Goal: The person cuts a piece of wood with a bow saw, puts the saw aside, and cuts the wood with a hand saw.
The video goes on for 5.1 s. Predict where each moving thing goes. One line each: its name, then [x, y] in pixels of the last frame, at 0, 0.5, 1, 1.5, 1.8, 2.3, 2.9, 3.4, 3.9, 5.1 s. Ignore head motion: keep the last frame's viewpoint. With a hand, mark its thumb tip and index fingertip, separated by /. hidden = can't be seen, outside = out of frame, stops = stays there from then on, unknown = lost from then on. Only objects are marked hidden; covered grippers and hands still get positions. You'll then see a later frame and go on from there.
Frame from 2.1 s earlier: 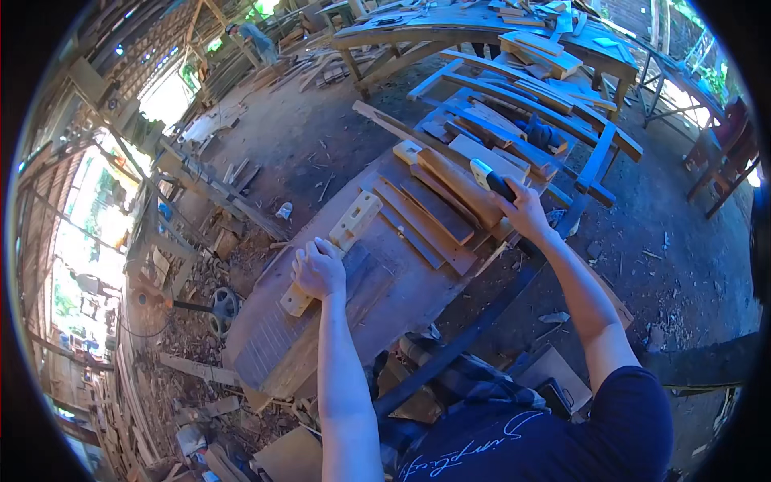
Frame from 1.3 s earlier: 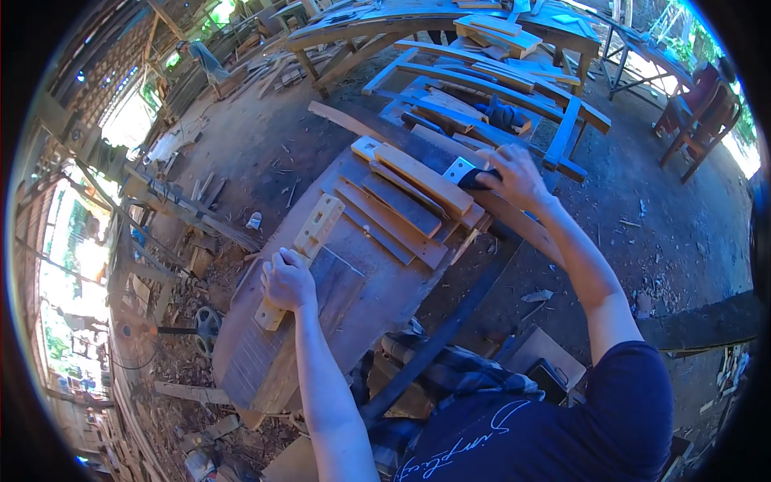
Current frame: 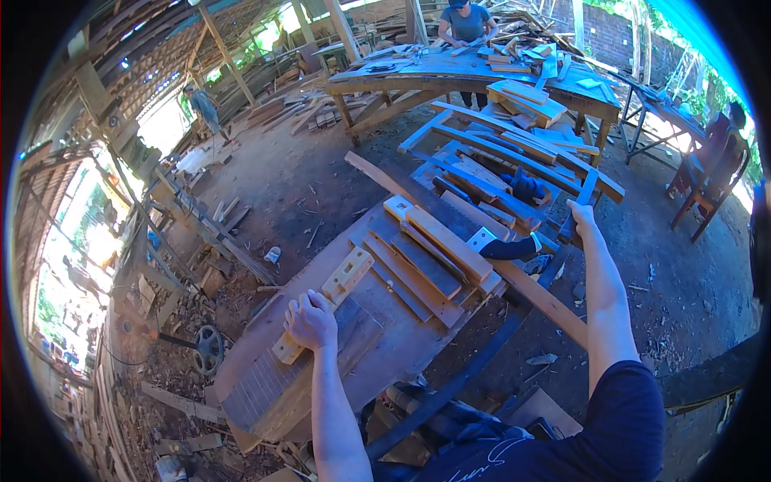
wooden frame bow saw: [512, 155] [514, 153] [512, 137] [488, 130] [410, 212] [344, 279] [343, 293] [360, 298] [339, 289] [353, 290]
right hand: [567, 197]/[571, 204] [574, 193]/[572, 201] [574, 183]/[575, 192] [560, 242]/[566, 245] [503, 308]/[510, 304] [438, 362]/[444, 362] [434, 376]/[440, 378] [423, 369]/[431, 368] [428, 384]/[435, 375] [459, 384]/[463, 388]

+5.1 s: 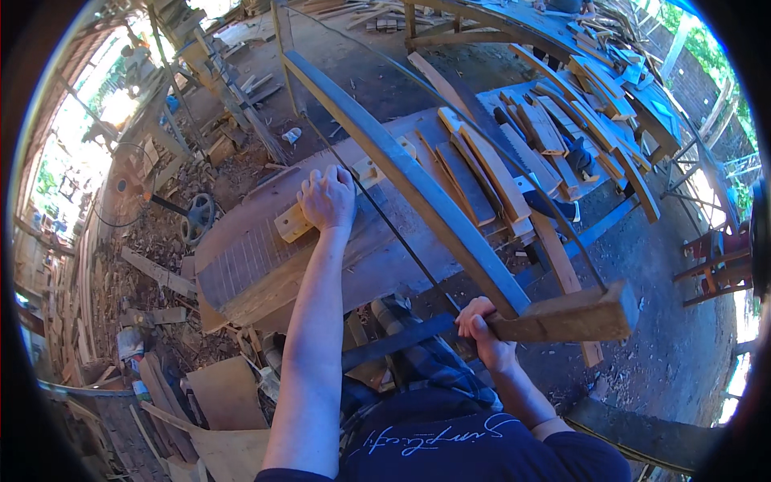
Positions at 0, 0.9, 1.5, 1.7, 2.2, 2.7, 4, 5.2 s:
wooden frame bow saw: [404, 171] [413, 162] [410, 155] [393, 166] [404, 165] [389, 172] [382, 175] [394, 156]
right hand: [470, 317]/[470, 323] [467, 297]/[466, 302] [472, 291]/[471, 297] [454, 298]/[454, 302] [463, 293]/[460, 301] [451, 299]/[449, 301] [455, 308]/[456, 305] [468, 299]/[469, 305]

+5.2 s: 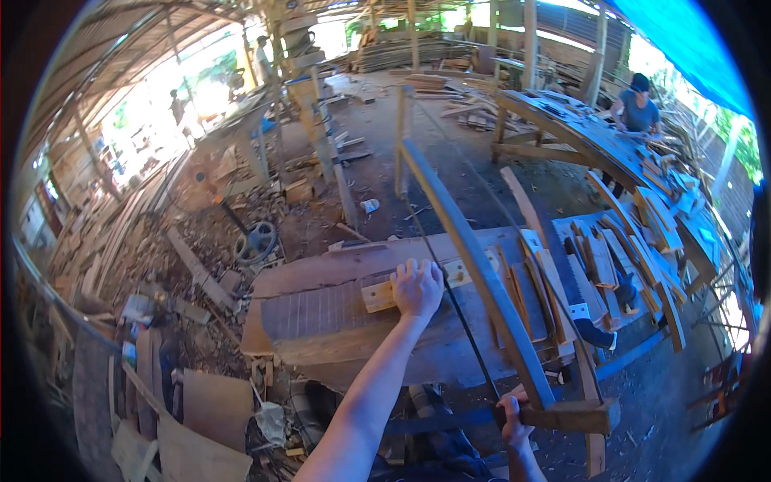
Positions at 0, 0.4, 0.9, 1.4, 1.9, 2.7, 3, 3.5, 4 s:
wooden frame bow saw: [478, 265] [485, 261] [493, 283] [490, 274] [505, 261] [492, 254] [491, 253] [490, 265] [464, 268]
left hand: [431, 265]/[425, 270] [435, 261]/[431, 265] [426, 265]/[420, 269] [423, 263]/[417, 272] [424, 264]/[418, 268] [426, 264]/[420, 270] [422, 268]/[418, 273] [423, 263]/[419, 268] [414, 262]/[412, 267]
right hand: [506, 398]/[505, 403] [508, 394]/[508, 398] [511, 419]/[510, 421] [507, 397]/[507, 400] [505, 377]/[506, 383] [497, 378]/[500, 385] [493, 370]/[494, 377] [484, 369]/[486, 379] [470, 375]/[474, 380]

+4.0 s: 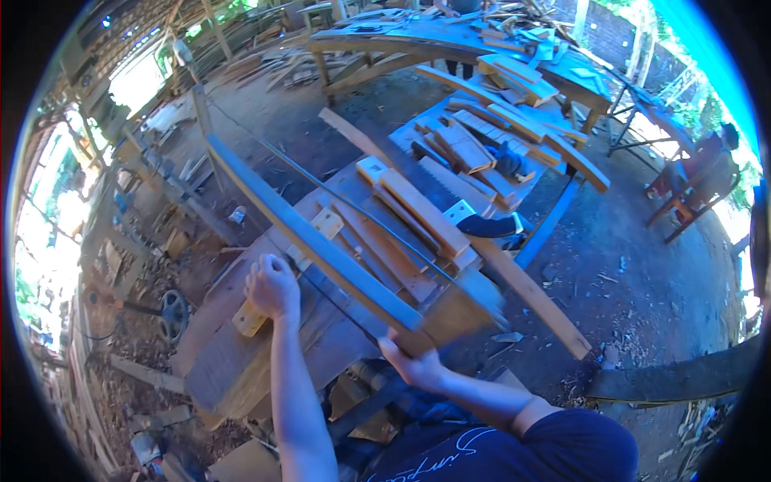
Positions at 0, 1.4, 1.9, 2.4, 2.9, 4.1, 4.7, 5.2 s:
wooden frame bow saw: [310, 241] [287, 214] [296, 224] [303, 218] [310, 210] [295, 216] [298, 209] [274, 227]
right hand: [381, 342]/[390, 345] [354, 306]/[363, 316] [353, 311]/[361, 318] [358, 304]/[370, 317] [370, 303]/[377, 311] [356, 299]/[364, 307] [361, 304]/[368, 313] [358, 312]/[361, 311]

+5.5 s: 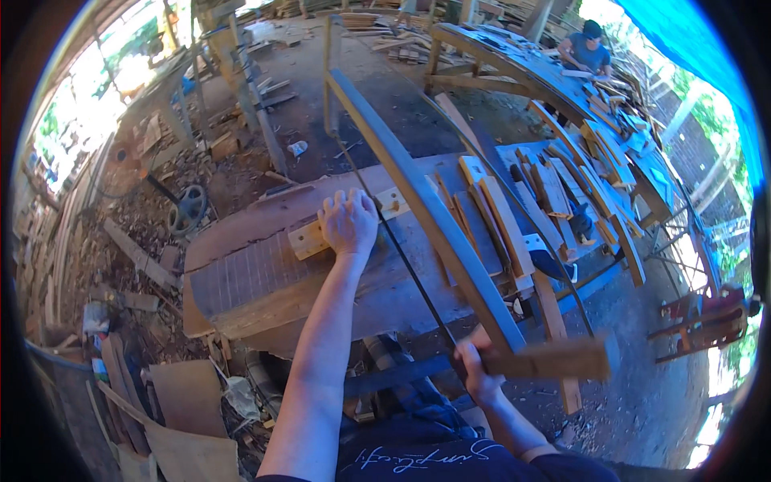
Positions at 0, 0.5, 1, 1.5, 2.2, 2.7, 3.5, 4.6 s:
wooden frame bow saw: [424, 201] [412, 210] [388, 202] [386, 185] [395, 211] [405, 210] [401, 183] [378, 199]
left hand: [361, 195]/[357, 204] [362, 198]/[358, 206] [351, 198]/[348, 206] [354, 199]/[346, 207] [352, 195]/[345, 202] [352, 196]/[347, 204] [354, 205]/[349, 213] [348, 210]/[342, 219]
right hand: [463, 346]/[464, 352] [457, 345]/[457, 350] [433, 338]/[437, 344] [421, 302]/[423, 308] [446, 343]/[450, 340] [454, 344]/[454, 350] [426, 296]/[427, 304] [418, 313]/[425, 309]

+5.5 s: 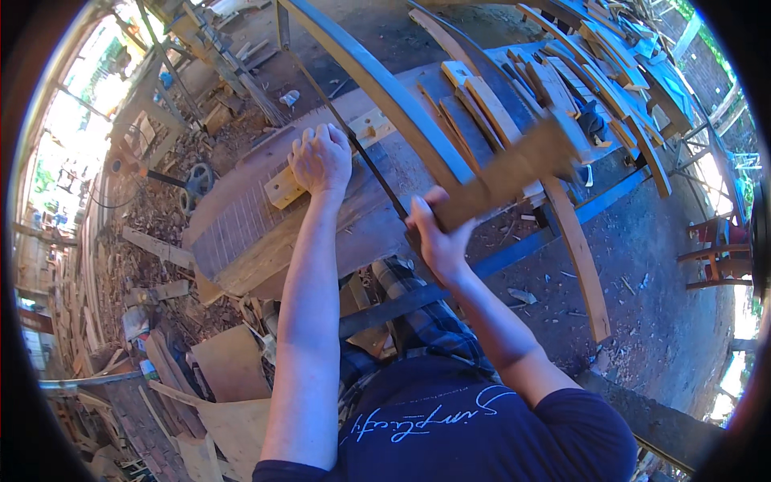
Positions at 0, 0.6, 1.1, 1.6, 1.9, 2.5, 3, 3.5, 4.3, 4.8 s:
wooden frame bow saw: [389, 99] [361, 88] [397, 112] [411, 138] [346, 107] [361, 129] [357, 118] [372, 109] [398, 147] [383, 153]
right hand: [415, 202]/[420, 215] [399, 188]/[410, 211] [467, 260]/[472, 268] [471, 298]/[474, 309] [405, 215]/[411, 216] [426, 259]/[434, 257] [414, 232]/[424, 233] [414, 224]/[416, 234] [462, 286]/[466, 290] [443, 269]/[445, 266]

